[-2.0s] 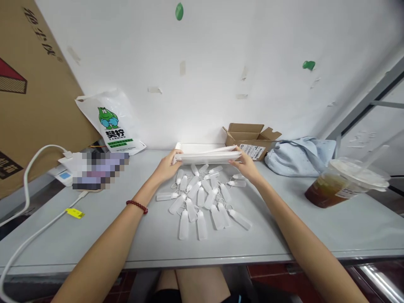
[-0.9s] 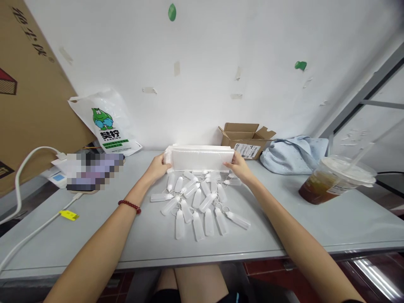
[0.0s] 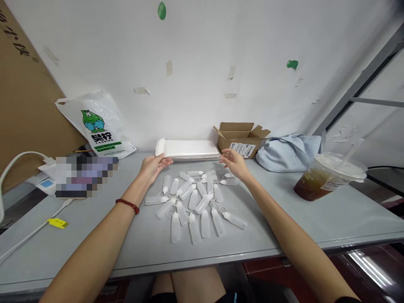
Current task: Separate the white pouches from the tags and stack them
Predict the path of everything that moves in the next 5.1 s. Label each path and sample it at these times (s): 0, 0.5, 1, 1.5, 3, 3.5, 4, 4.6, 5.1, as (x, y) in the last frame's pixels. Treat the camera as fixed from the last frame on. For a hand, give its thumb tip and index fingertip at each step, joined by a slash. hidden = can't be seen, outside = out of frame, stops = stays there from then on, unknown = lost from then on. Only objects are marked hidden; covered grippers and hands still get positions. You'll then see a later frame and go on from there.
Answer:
pile of translucent white keyring tags: (195, 202) (195, 202) (195, 202) (195, 202) (195, 202) (195, 202) (195, 202) (199, 201) (222, 180)
left hand: (164, 155)/(165, 157) (168, 156)/(172, 161) (164, 155)/(164, 148) (170, 161)/(173, 150) (167, 161)/(165, 155) (169, 161)/(167, 154) (176, 175)/(177, 165) (176, 243)/(177, 188) (223, 203)/(221, 176)
right hand: (221, 157)/(222, 153) (217, 163)/(215, 154) (216, 165)/(215, 153) (218, 163)/(217, 154) (239, 152)/(237, 138) (238, 154)/(233, 140) (229, 158)/(233, 139) (228, 265)/(235, 192) (219, 204)/(228, 169)

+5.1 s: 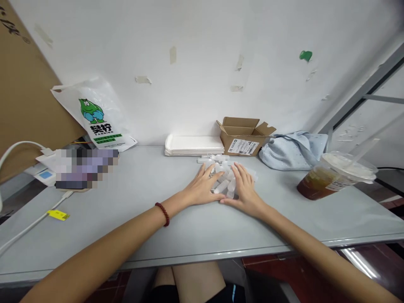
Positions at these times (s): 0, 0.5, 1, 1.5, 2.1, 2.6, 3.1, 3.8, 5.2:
pile of translucent white keyring tags: (225, 177) (230, 166) (231, 170) (234, 171) (232, 168) (233, 169) (233, 169) (231, 167) (242, 169)
left hand: (226, 199)/(224, 173) (218, 171)/(212, 157) (230, 203)/(228, 168) (228, 196)/(226, 183) (223, 189)/(223, 184) (223, 188)/(222, 184) (221, 185)/(224, 178) (220, 184)/(215, 157) (199, 167)/(202, 170)

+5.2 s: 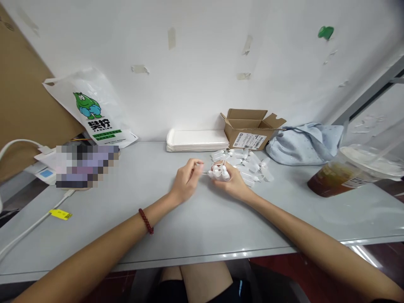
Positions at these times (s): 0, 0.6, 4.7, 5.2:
small bunch of white keyring tags: (219, 172) (216, 168) stops
right hand: (215, 182)/(213, 171) (216, 174)/(214, 168) (214, 170)/(208, 163) (213, 170)/(208, 163)

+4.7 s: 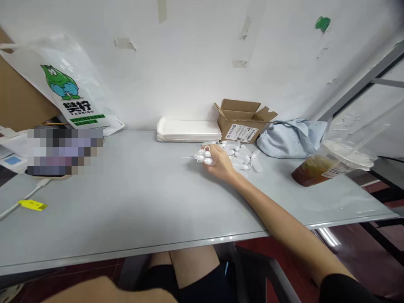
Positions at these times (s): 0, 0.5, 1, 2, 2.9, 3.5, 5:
small bunch of white keyring tags: (205, 157) (206, 158) (203, 156) (197, 162) (203, 157) stops
right hand: (206, 160)/(200, 152) (205, 160)/(200, 152) (207, 162)/(199, 153) (205, 164)/(194, 159) (209, 159)/(201, 153) stops

